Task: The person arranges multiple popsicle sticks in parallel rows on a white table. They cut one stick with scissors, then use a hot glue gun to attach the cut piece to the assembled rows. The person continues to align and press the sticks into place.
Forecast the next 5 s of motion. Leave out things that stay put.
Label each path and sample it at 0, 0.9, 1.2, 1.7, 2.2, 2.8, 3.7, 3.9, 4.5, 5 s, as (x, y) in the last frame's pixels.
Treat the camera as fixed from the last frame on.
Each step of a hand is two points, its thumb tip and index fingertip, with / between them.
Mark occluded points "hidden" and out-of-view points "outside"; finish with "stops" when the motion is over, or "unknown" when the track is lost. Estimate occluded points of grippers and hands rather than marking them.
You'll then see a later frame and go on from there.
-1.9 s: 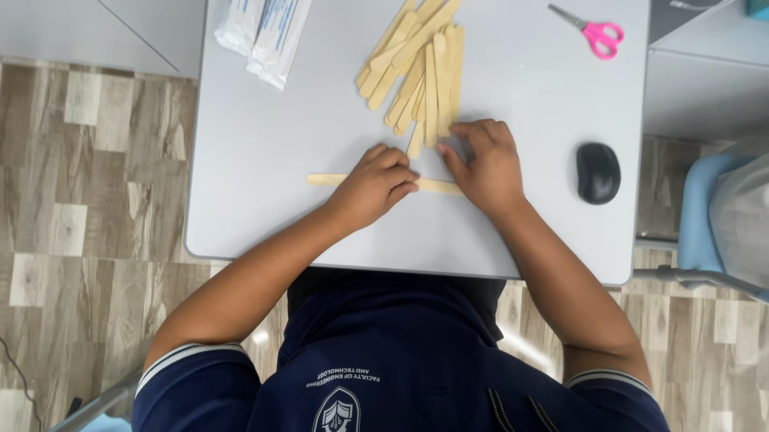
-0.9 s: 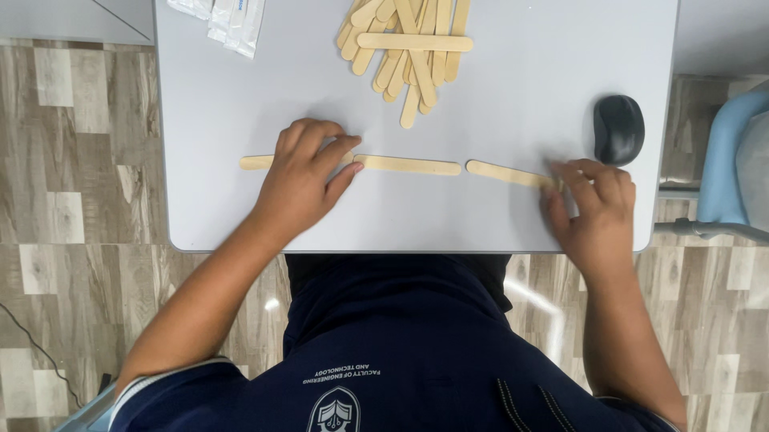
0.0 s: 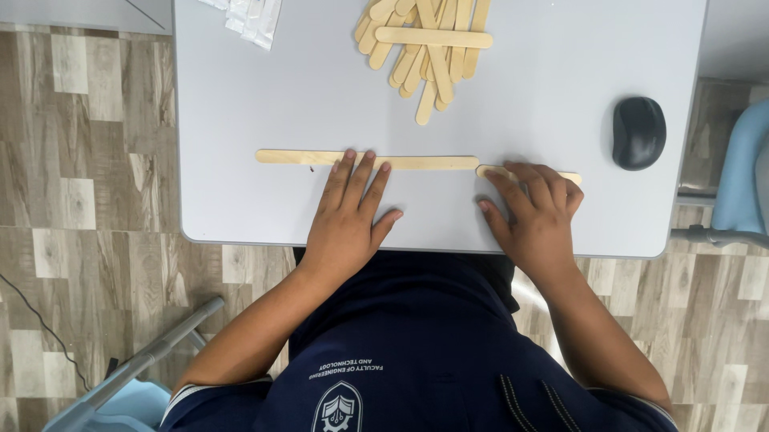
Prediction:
wooden popsicle stick: (312, 157) (316, 144) (313, 142) (319, 133) (325, 135) (328, 111) (334, 127) (333, 128) (324, 129) (325, 127)
wooden popsicle stick: (424, 163) (429, 147) (423, 144) (425, 132) (429, 138) (428, 124) (436, 131) (435, 130) (429, 128) (429, 124)
wooden popsicle stick: (530, 175) (538, 156) (531, 153) (531, 136) (533, 140) (529, 128) (538, 135) (537, 134) (534, 132) (533, 126)
left hand: (401, 214)/(385, 166) (408, 195)/(391, 146) (403, 195)/(384, 144) (413, 189)/(387, 132) (416, 194)/(392, 139) (417, 174)/(384, 117) (420, 178)/(391, 123) (423, 175)/(394, 123) (422, 170)/(390, 119) (421, 167)/(389, 121)
right hand: (480, 203)/(490, 173) (489, 181)/(498, 153) (483, 178)/(492, 148) (477, 159)/(483, 131) (479, 161)/(486, 135) (475, 152)/(482, 126) (486, 157)/(492, 132) (485, 156)/(491, 129) (481, 155)/(492, 126) (478, 151)/(485, 124)

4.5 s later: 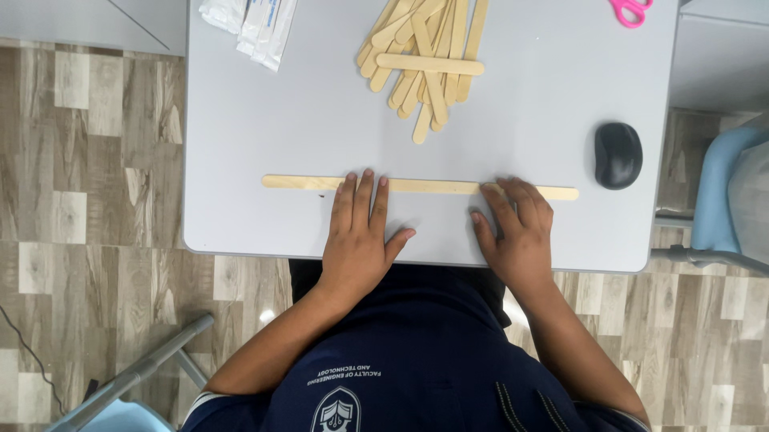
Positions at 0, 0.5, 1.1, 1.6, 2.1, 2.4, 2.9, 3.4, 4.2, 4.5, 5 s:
wooden popsicle stick: (315, 182) (316, 180) (321, 180) (321, 181) (326, 169) stops
wooden popsicle stick: (422, 186) (422, 183) (425, 184) (425, 184) (428, 171) stops
wooden popsicle stick: (430, 64) (430, 64) (430, 64) (430, 64) (434, 64) (439, 37) (328, 121) (326, 123) (319, 139) stops
wooden popsicle stick: (430, 72) (430, 72) (430, 72) (430, 72) (430, 72) (430, 72) (430, 39) (422, 93) (423, 144) stops
wooden popsicle stick: (473, 48) (473, 48) (473, 48) (473, 48) (473, 48) (473, 48) (473, 48) (473, 48) (473, 48) (508, 44) (528, 149)
left hand: (415, 232)/(381, 180) (414, 228)/(380, 181) (415, 232)/(383, 184) (414, 231)/(384, 185) (358, 195)/(319, 154) (293, 181)/(245, 147) (346, 175)/(322, 135) (351, 173)/(322, 129) (346, 174)/(316, 141) (348, 174)/(319, 137) (350, 178)/(338, 139)
right hand: (475, 216)/(485, 188) (472, 212)/(478, 186) (470, 213)/(485, 186) (469, 215)/(482, 187) (480, 91)/(483, 62) (489, 70)/(487, 52) (432, 89)/(445, 56) (462, 123)/(459, 100) (462, 116)/(461, 99) (502, 77)/(499, 66) (516, 165)/(515, 154)

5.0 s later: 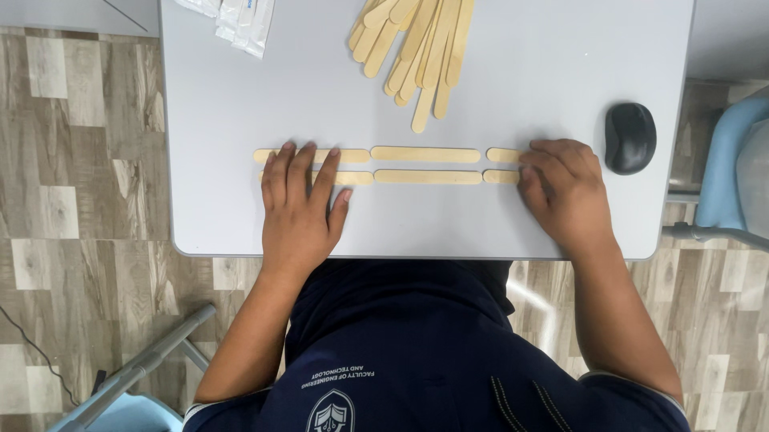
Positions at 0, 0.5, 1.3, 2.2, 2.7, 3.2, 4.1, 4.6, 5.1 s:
wooden popsicle stick: (540, 157) (538, 164) (531, 172) (536, 172) (536, 171) (536, 173) (535, 171) (535, 171) (534, 163)
left hand: (349, 190)/(334, 149) (332, 185)/(335, 157) (389, 188)/(386, 155) (345, 191)/(343, 164) (341, 186)/(343, 163) (342, 185)/(344, 162) (340, 186)/(344, 163) (341, 189)/(344, 166) (367, 192)/(361, 153)
right hand: (526, 170)/(525, 159) (517, 179)/(520, 164) (463, 190)/(469, 160) (506, 192)/(515, 168) (509, 190)/(517, 170) (507, 192)/(515, 170) (505, 192)/(512, 170) (505, 192)/(514, 168) (499, 188)/(508, 155)

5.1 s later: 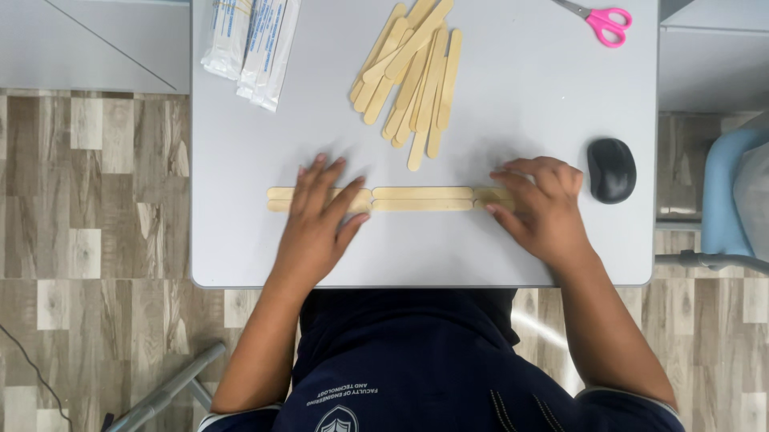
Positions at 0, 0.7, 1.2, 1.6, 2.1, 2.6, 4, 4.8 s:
wooden popsicle stick: (449, 79) (450, 78) (458, 65) (473, 66) (490, 66) (492, 68) (352, 168) (319, 162)
left hand: (368, 216)/(362, 181) (279, 195)/(271, 199) (316, 229)/(313, 221) (341, 248)/(339, 235) (319, 190)/(318, 190) (288, 83)/(280, 62) (318, 184)/(316, 166) (291, 156)/(286, 159)
right hand: (491, 211)/(496, 180) (447, 160)/(442, 133) (477, 129)/(473, 110) (484, 111)/(495, 99) (522, 93)/(519, 97) (533, 99)/(535, 99) (397, 170)/(393, 155) (363, 163)/(358, 158)

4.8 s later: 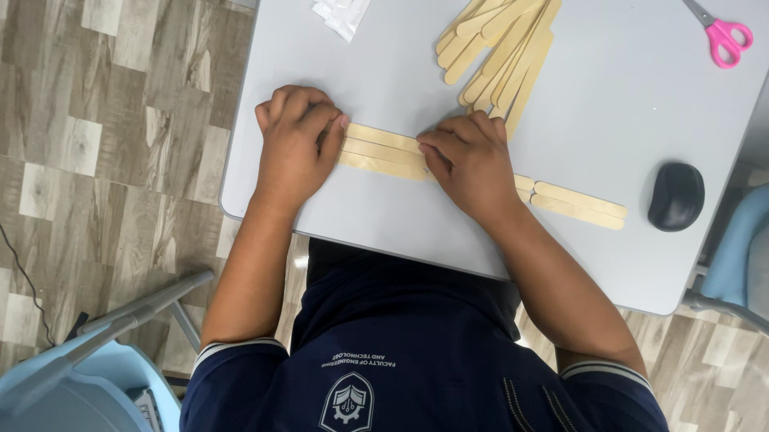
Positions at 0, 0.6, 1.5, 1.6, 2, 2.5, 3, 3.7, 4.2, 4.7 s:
wooden popsicle stick: (526, 86) (547, 75) (484, 148) (483, 151) (479, 161) (479, 160) (482, 161) (501, 154) stops
wooden popsicle stick: hidden hidden hidden hidden hidden hidden hidden (545, 38) (616, 135) (601, 185)
left hand: (348, 122)/(342, 125) (375, 161)/(376, 138) (367, 154)/(369, 130) (368, 153)/(370, 131) (373, 157)/(375, 134) (381, 165)/(383, 142) (380, 167)/(384, 151) (371, 157)/(376, 132) (369, 152)/(372, 132) (366, 157)/(370, 138)
right hand: (423, 149)/(421, 143) (547, 125)/(547, 119) (498, 160)/(489, 151) (495, 165)/(487, 155) (484, 179)/(478, 164) (466, 184)/(470, 163) (463, 186)/(467, 167) (513, 57)/(504, 34) (581, 139)/(582, 127) (554, 194)/(569, 176)

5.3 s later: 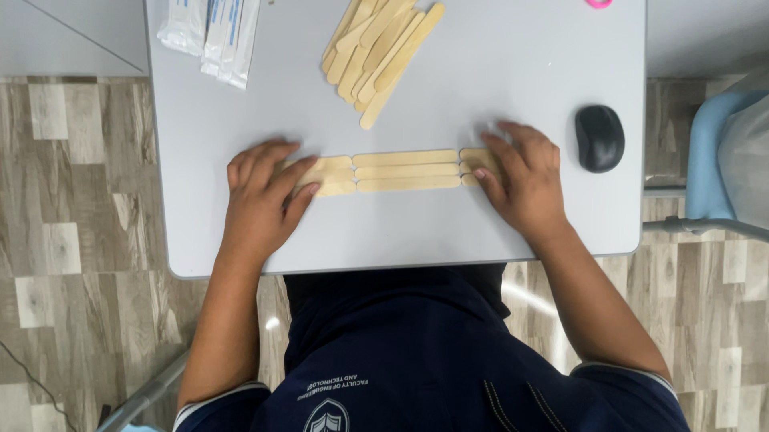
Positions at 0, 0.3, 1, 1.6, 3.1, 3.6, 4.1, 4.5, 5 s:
wooden popsicle stick: (509, 152) (512, 137) stops
left hand: (318, 188)/(311, 161) (373, 186)/(365, 137) (387, 176)/(380, 120) (403, 166)/(409, 114) (392, 163)/(399, 111) (394, 163)/(400, 110) (393, 163)/(398, 111) (383, 164)/(389, 117) (375, 162)/(384, 114)
right hand: (478, 172)/(487, 138) (459, 163)/(463, 118) (452, 165)/(452, 112) (431, 163)/(424, 113) (443, 159)/(441, 106) (443, 157)/(441, 104) (442, 157)/(440, 107) (440, 162)/(438, 109) (438, 163)/(436, 114)

